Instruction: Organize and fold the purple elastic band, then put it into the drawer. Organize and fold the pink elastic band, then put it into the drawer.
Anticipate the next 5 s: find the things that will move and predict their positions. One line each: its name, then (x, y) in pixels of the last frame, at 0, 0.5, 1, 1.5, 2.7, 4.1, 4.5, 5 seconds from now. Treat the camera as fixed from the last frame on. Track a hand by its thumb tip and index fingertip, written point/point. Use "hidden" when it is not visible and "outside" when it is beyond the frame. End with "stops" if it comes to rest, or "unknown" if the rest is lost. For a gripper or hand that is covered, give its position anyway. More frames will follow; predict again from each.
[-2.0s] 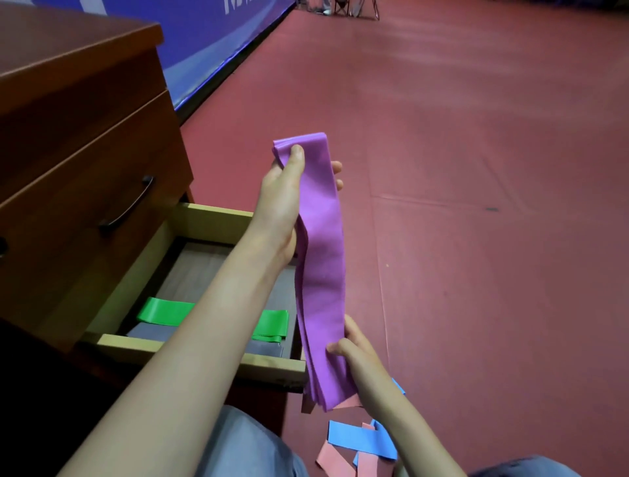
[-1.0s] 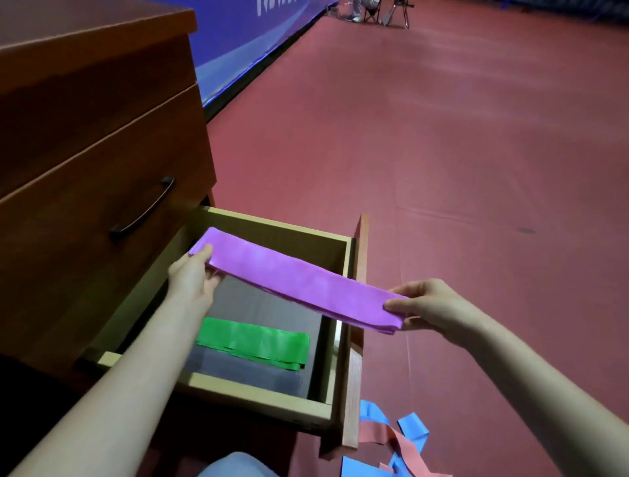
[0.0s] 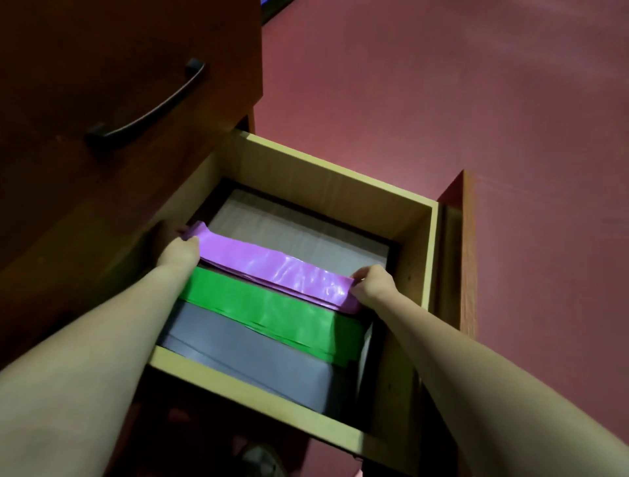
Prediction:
purple elastic band: (273, 268) (269, 271) (237, 254) (237, 254) hidden hidden hidden hidden
pink elastic band: (410, 431) (410, 431) (410, 431) (410, 431) (396, 414) (426, 395) (428, 406) (416, 419)
left hand: (194, 238)/(187, 233) (197, 237)/(181, 233) (468, 221)/(496, 215) (507, 405)/(524, 398) (373, 419)/(371, 409) (434, 369)/(449, 374) (427, 380)/(434, 381) (414, 398)/(423, 399)
right hand: (355, 288)/(351, 280) (354, 291)/(352, 278) (563, 328)/(526, 308) outside (404, 416)/(399, 410) (417, 452)/(410, 448) (404, 471)/(395, 446) (414, 460)/(415, 462)

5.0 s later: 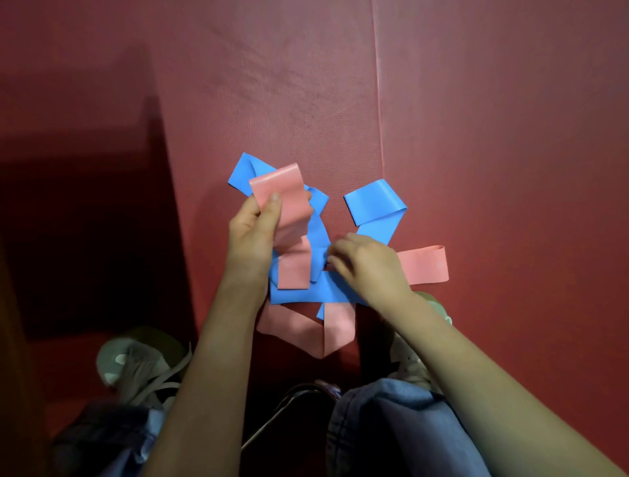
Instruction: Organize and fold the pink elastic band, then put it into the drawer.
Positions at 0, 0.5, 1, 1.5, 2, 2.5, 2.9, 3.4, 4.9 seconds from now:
pink elastic band: (292, 221) (294, 225) (301, 182) (301, 283) (298, 286) (299, 263) (299, 251) (278, 163) (299, 164)
pink elastic band: (316, 337) (315, 330) (320, 205) (319, 195) (297, 194) (287, 180) (303, 182) (316, 183) (298, 161)
blue elastic band: (319, 290) (319, 290) (319, 290) (319, 290) (299, 240) (280, 302) (300, 313) stops
left hand: (283, 189)/(296, 184) (284, 197)/(297, 195) (304, 191)/(314, 184) (311, 188)/(332, 179) (274, 171)/(294, 167) (254, 135)/(279, 144) (287, 163)/(309, 164) (272, 160)/(307, 157) unknown
right hand: (331, 259)/(333, 259) (325, 270)/(337, 266) (303, 195)/(303, 198) (305, 170)/(303, 153) (310, 235)/(322, 229) (295, 309)/(288, 313) (328, 164)/(325, 151) (334, 166)/(338, 161) (296, 245)/(294, 246)

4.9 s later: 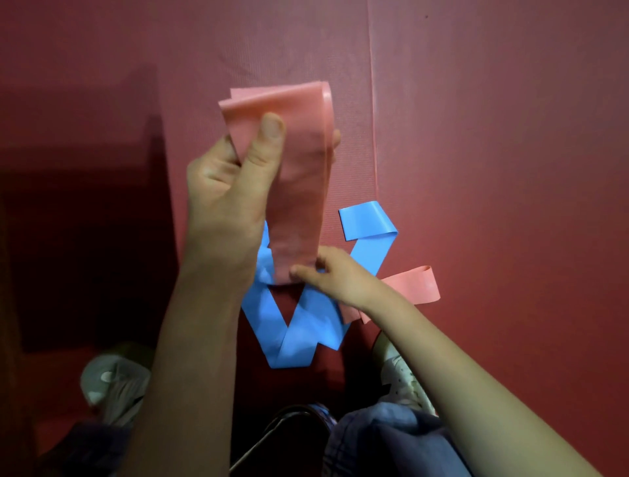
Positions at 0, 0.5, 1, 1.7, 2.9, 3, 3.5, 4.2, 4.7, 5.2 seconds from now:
pink elastic band: (297, 187) (298, 265) (294, 236) (312, 235) (318, 251) (319, 251) (370, 195) hidden hidden hidden
pink elastic band: (297, 187) (298, 265) (294, 236) (312, 235) (318, 251) (319, 251) (370, 195) hidden hidden hidden
pink elastic band: (405, 288) (405, 288) (405, 288) (410, 287) (323, 237) (324, 236) (409, 172) hidden hidden hidden
right hand: (292, 268)/(291, 269) (281, 335)/(295, 353) (298, 333)/(308, 354) (378, 322)/(366, 297) (320, 202)/(342, 199) (321, 202)/(343, 194) (354, 159)/(389, 132) unknown

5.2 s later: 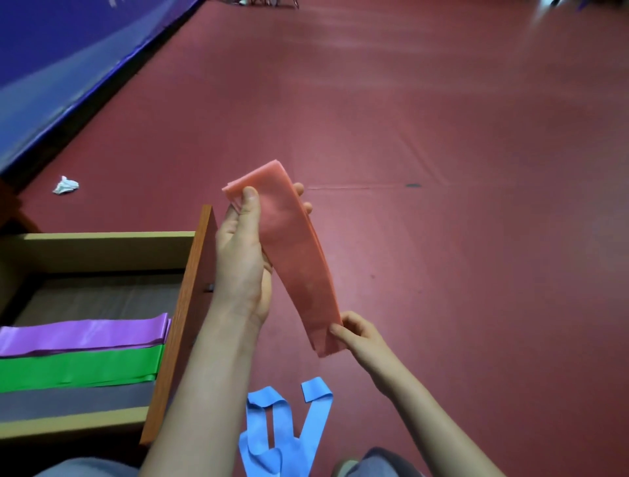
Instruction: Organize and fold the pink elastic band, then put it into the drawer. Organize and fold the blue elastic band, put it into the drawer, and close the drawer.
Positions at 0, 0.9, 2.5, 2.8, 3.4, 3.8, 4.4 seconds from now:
pink elastic band: (295, 256) (150, 267) (88, 310) (95, 308) (95, 308) (95, 308) hidden
pink elastic band: (295, 256) (150, 267) (88, 310) (95, 308) (95, 308) (95, 308) hidden
pink elastic band: (295, 256) (150, 267) (88, 310) (95, 308) (95, 308) (95, 308) hidden
left hand: (254, 183)/(282, 177) (26, 222)/(30, 214) (6, 305)/outside (19, 291)/outside (178, 263)/(180, 256) (278, 337)/(286, 328) (292, 381)/(297, 366)
right hand: (330, 328)/(326, 330) (284, 289)/(278, 290) (166, 297)/(177, 297) (149, 283)/(166, 275) (202, 273)/(195, 277) (327, 348)/(319, 352) (319, 374)/(322, 367)

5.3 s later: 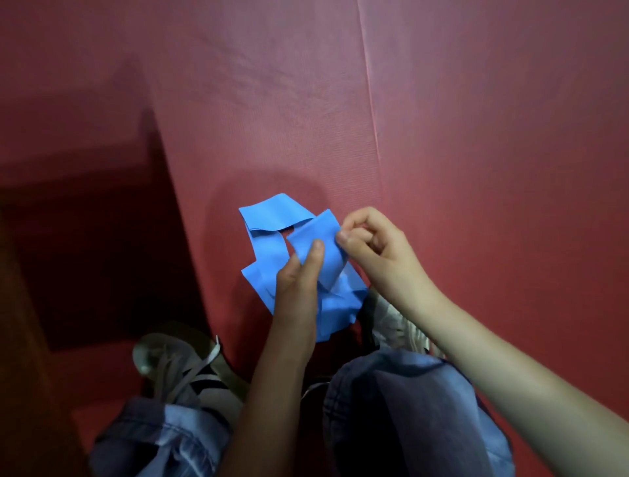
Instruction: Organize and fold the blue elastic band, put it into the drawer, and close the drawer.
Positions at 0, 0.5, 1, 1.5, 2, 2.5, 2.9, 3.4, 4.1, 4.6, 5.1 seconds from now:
blue elastic band: (322, 251) (303, 271) (301, 250) (284, 222) (304, 256) (256, 165) (283, 171) (264, 137) (275, 176) (279, 162) (299, 181)
blue elastic band: (270, 221) (261, 221) (268, 182) (315, 185) (280, 201) (248, 159) (268, 163) (245, 127) (263, 170) (270, 157) (289, 177)
blue elastic band: (332, 317) (332, 317) (332, 317) (332, 317) (332, 317) (332, 317) (332, 317) (332, 317) (294, 296) (290, 201) (305, 189)
left hand: (329, 239)/(337, 239) (279, 249)/(290, 242) (273, 232)/(294, 232) (253, 185)/(276, 203) (241, 185)/(285, 181) (208, 134)/(238, 135) (225, 104)/(285, 88) (219, 94)/(264, 81) (247, 154)/(278, 149) (261, 166)/(294, 171) (306, 183)/(316, 165)
right hand: (333, 234)/(341, 239) (267, 225)/(269, 193) (274, 171)/(284, 184) (313, 163)/(316, 162) (283, 178)/(288, 171) (272, 200)/(279, 188) (306, 206)/(307, 215) (328, 203)/(325, 187) (310, 258)/(308, 256) (298, 177)/(301, 163) (309, 166)/(311, 146)

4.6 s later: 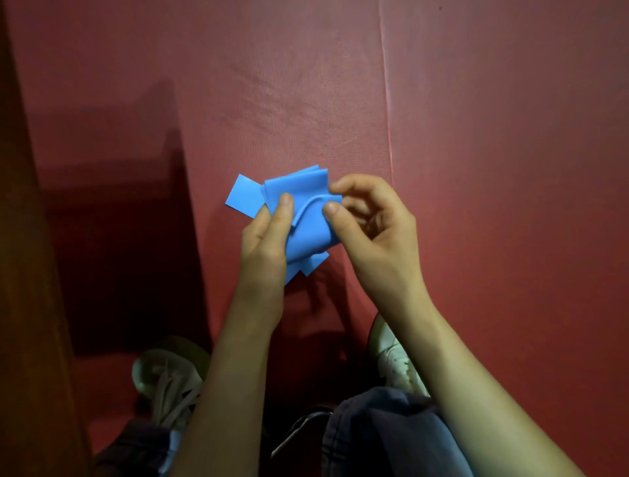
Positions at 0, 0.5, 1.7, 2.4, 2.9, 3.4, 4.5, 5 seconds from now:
blue elastic band: (300, 187) (318, 208) hidden hidden hidden hidden hidden outside
blue elastic band: (300, 187) (318, 208) hidden hidden hidden hidden hidden outside
blue elastic band: (313, 228) (328, 222) hidden hidden hidden hidden hidden hidden
left hand: (288, 194)/(319, 201) (330, 212)/(340, 196) unknown
right hand: (324, 208)/(331, 196) (335, 198)/(342, 181) unknown

